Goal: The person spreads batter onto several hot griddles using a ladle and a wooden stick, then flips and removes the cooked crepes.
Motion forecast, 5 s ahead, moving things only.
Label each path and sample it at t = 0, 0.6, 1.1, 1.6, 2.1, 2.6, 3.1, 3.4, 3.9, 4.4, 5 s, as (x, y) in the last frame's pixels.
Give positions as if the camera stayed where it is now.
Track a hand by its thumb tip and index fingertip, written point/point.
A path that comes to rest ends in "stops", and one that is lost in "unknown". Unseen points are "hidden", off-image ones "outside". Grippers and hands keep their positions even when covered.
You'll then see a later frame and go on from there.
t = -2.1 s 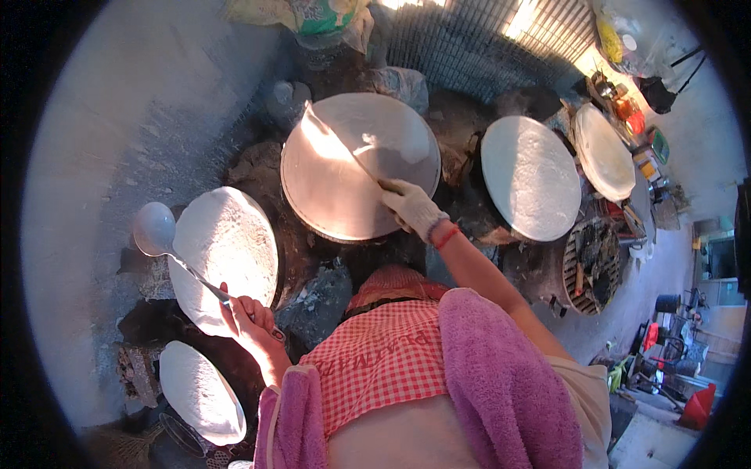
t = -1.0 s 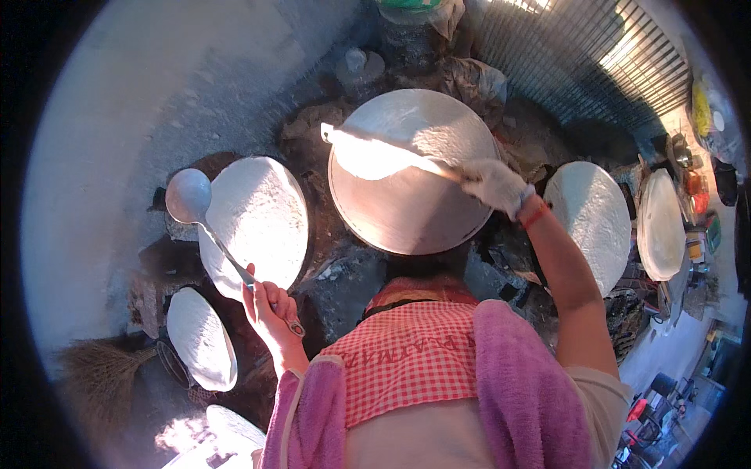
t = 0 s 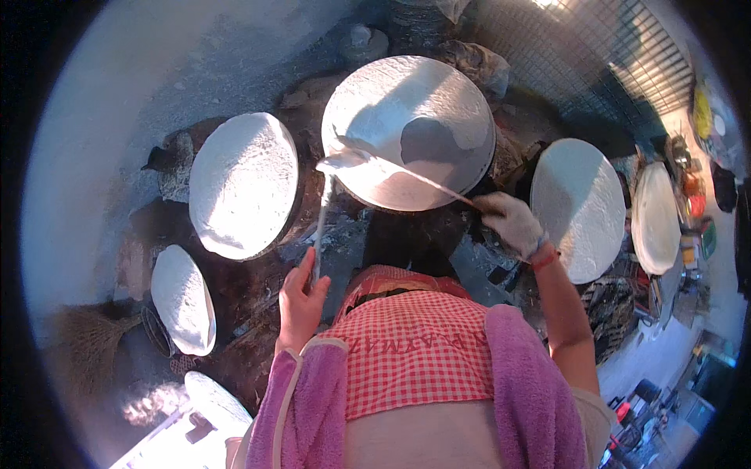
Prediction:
metal ladle: (326, 193) (200, 197) (178, 249) (204, 249) (242, 248) (339, 186) (335, 177) (366, 207) (323, 211) (201, 359) (212, 394)
flat wooden spreading stick: (417, 176) (325, 157) (422, 196) (456, 201) (479, 172) (446, 152) (442, 189) (409, 187) (397, 186) (319, 188) (191, 247)
left hand: (326, 280)/(310, 247) (215, 261)/(226, 238) (198, 292)/(205, 275) (223, 291)/(231, 272) (269, 306)/(276, 281) (330, 240)/(338, 227) (329, 214)/(339, 203) (374, 227)/(381, 231) (306, 260)/(332, 236) (216, 387)/(214, 368) (241, 437)/(238, 419)
right hand: (484, 222)/(476, 202) (322, 180)/(317, 191) (426, 243)/(420, 250) (464, 257)/(470, 259) (489, 214)/(484, 224) (467, 204)/(463, 192) (454, 229)/(453, 216) (420, 221)/(417, 213) (438, 227)/(437, 214) (358, 262)/(360, 254) (227, 247)/(228, 230)

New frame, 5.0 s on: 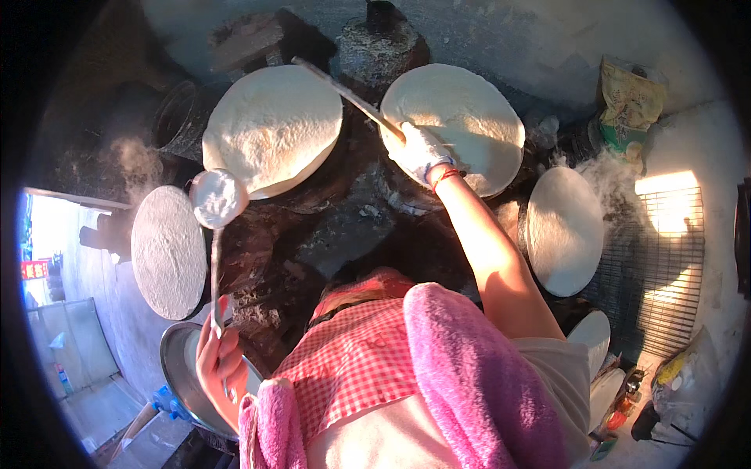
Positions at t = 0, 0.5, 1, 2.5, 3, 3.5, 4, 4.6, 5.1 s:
metal ladle: (216, 246) (247, 215) (130, 277) (156, 311) (156, 255) (126, 251) (155, 253) (431, 267) (572, 335)
flat wooden spreading stick: (356, 101) (551, 45) outside (261, 106) (355, 115) (347, 75) (357, 50) (650, 370) (636, 418)
thin round crepe: (454, 127) (515, 91) (394, 58) (268, 128) (266, 128) (269, 126) (276, 127) (578, 373) (603, 411)
thin round crepe with curled edge: (272, 131) (272, 131) (272, 131) (272, 131) (272, 131) (269, 157) (262, 155) (580, 393) (610, 425)
left hand: (206, 332)/(217, 303) (213, 285)/(245, 256) (159, 346)/(159, 311) (168, 362)/(173, 334) (153, 311)/(165, 284) (144, 331)/(153, 301) (153, 293)/(163, 273) (372, 298)/(400, 291) (551, 353)/(552, 350)
right hand: (393, 145)/(403, 135) (533, 77)/(536, 87) (344, 3)/(348, 11) (287, 153)/(288, 152) (330, 152)/(344, 141) (331, 111)/(341, 114) (344, 96)/(362, 89) (623, 398)/(633, 387) (630, 425)/(637, 420)

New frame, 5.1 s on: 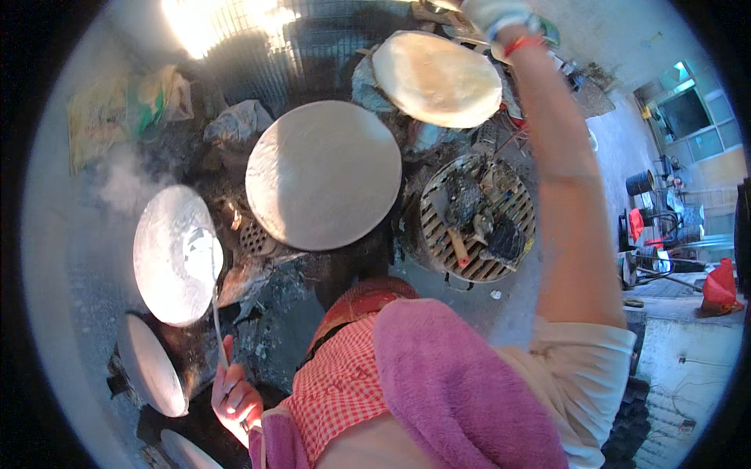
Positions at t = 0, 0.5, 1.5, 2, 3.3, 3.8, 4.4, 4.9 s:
metal ladle: (216, 305) (185, 297) (144, 349) (140, 410) outside outside outside outside
flat wooden spreading stick: (452, 6) (388, 83) (166, 345) (146, 345) (140, 360) (144, 379) (128, 341) (142, 363)
left hand: (220, 368)/(231, 340) (189, 362)/(201, 331) (152, 363)/(157, 355) (158, 428)/(152, 421) outside outside outside outside
right hand: (467, 15)/(457, 3) (427, 119)/(427, 102) (201, 368)/(196, 354) (170, 357)/(165, 347) (158, 365)/(159, 357) (157, 374)/(161, 370) (149, 343)/(150, 337) (143, 338)/(145, 338)

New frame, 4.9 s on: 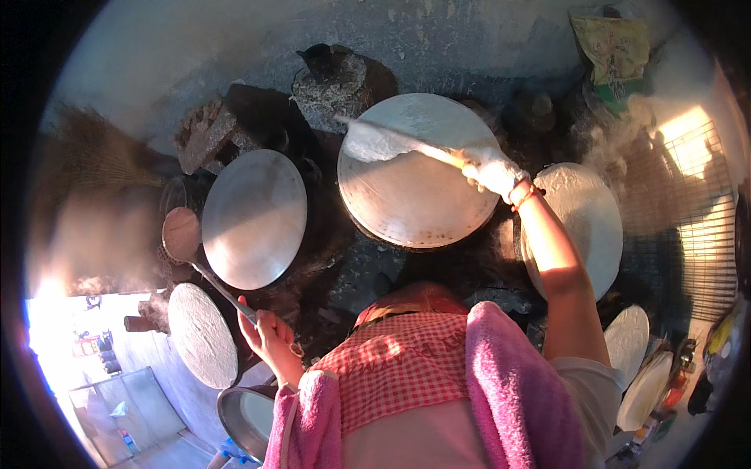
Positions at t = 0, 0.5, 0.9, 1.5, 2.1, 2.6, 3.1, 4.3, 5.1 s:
metal ladle: (205, 274) (286, 202) (327, 228) (261, 232) (220, 308) (256, 304) (239, 286) (320, 256) (286, 351)
flat wooden spreading stick: (417, 145) (415, 182) (405, 198) (381, 232) (485, 214) (485, 205) (455, 198) (445, 234) (454, 214)
left hand: (260, 310)/(242, 296) (300, 269)/(285, 246) (336, 298)/(320, 267) (280, 306)/(290, 278) (245, 343)/(250, 326) (275, 343)/(285, 325) (267, 324)/(267, 307) (324, 292)/(332, 285) (296, 382)/(307, 369)
right hand: (474, 168)/(465, 163) (486, 201)/(476, 189) (468, 223)/(455, 214) (379, 251)/(380, 251) (497, 255)/(491, 264) (488, 234)/(482, 243) (462, 239)/(463, 228) (466, 283)/(467, 267) (484, 264)/(480, 249)

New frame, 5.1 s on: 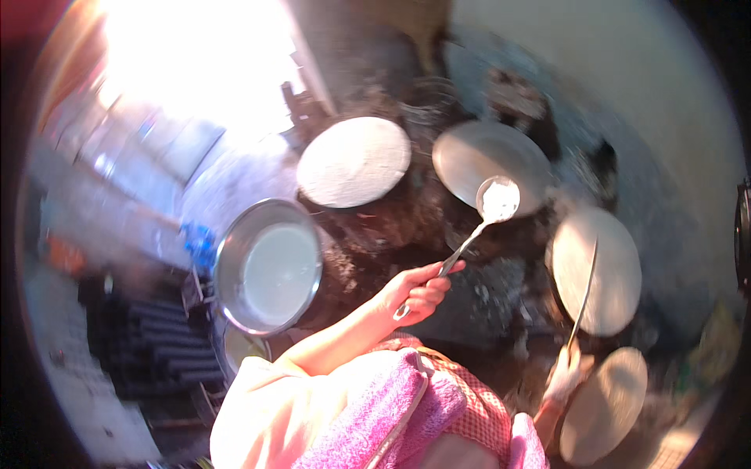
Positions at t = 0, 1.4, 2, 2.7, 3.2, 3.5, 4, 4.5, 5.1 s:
metal ladle: (469, 239) (285, 294) (132, 230) (298, 155) (495, 153) (496, 150) (405, 127) (423, 173) (361, 158)
flat wooden spreading stick: (583, 303) (301, 292) (178, 213) (408, 213) (523, 202) (518, 211) (514, 205) (493, 170) (503, 163)
left hand: (436, 262)/(460, 264) (287, 309)/(292, 312) (136, 265)/(149, 245) (281, 206)/(296, 195) (483, 162)/(492, 172) (490, 170)/(492, 174) (380, 159)/(394, 161) (394, 211)/(399, 204) (374, 215)/(360, 211)
right hand: (565, 348)/(570, 339) (320, 309)/(315, 299) (220, 239)/(213, 227) (428, 277)/(428, 264) (504, 258)/(507, 249) (497, 250)/(506, 244) (503, 221)/(507, 220) (495, 197)/(496, 197) (506, 189)/(507, 192)

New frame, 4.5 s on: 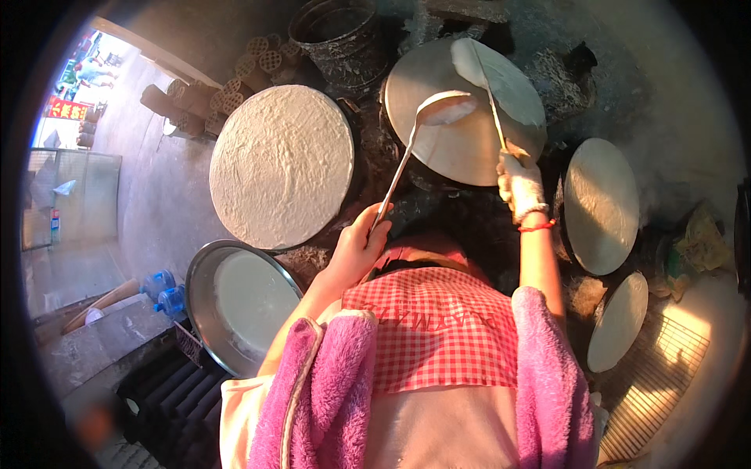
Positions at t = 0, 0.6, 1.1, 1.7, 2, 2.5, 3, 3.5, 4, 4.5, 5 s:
metal ladle: (408, 149) (301, 148) (314, 136) (284, 159) (266, 159) (322, 120) (336, 108) (397, 158) (364, 151) (252, 228) (287, 219)
flat wooden spreading stick: (494, 111) (508, 101) (491, 100) (496, 93) (537, 103) (479, 88) (469, 121) (482, 151) (447, 150) (492, 192) (515, 185)
left hand: (387, 223)/(387, 205) (351, 220)/(333, 228) (327, 206)/(312, 208) (340, 218)/(330, 212) (314, 222)/(305, 204) (314, 173)/(331, 158) (341, 177)/(331, 156) (390, 237)/(380, 202) (357, 240)/(370, 208) (264, 274)/(275, 253) (297, 275)/(311, 246)
right hand: (505, 153)/(503, 148) (520, 142)/(514, 138) (518, 143)/(512, 136) (519, 137)/(511, 133) (547, 140)/(537, 134) (526, 125)/(515, 116) (532, 155)/(521, 140) (529, 196)/(521, 180) (436, 182)/(432, 183) (492, 239)/(487, 243) (519, 233)/(520, 236)

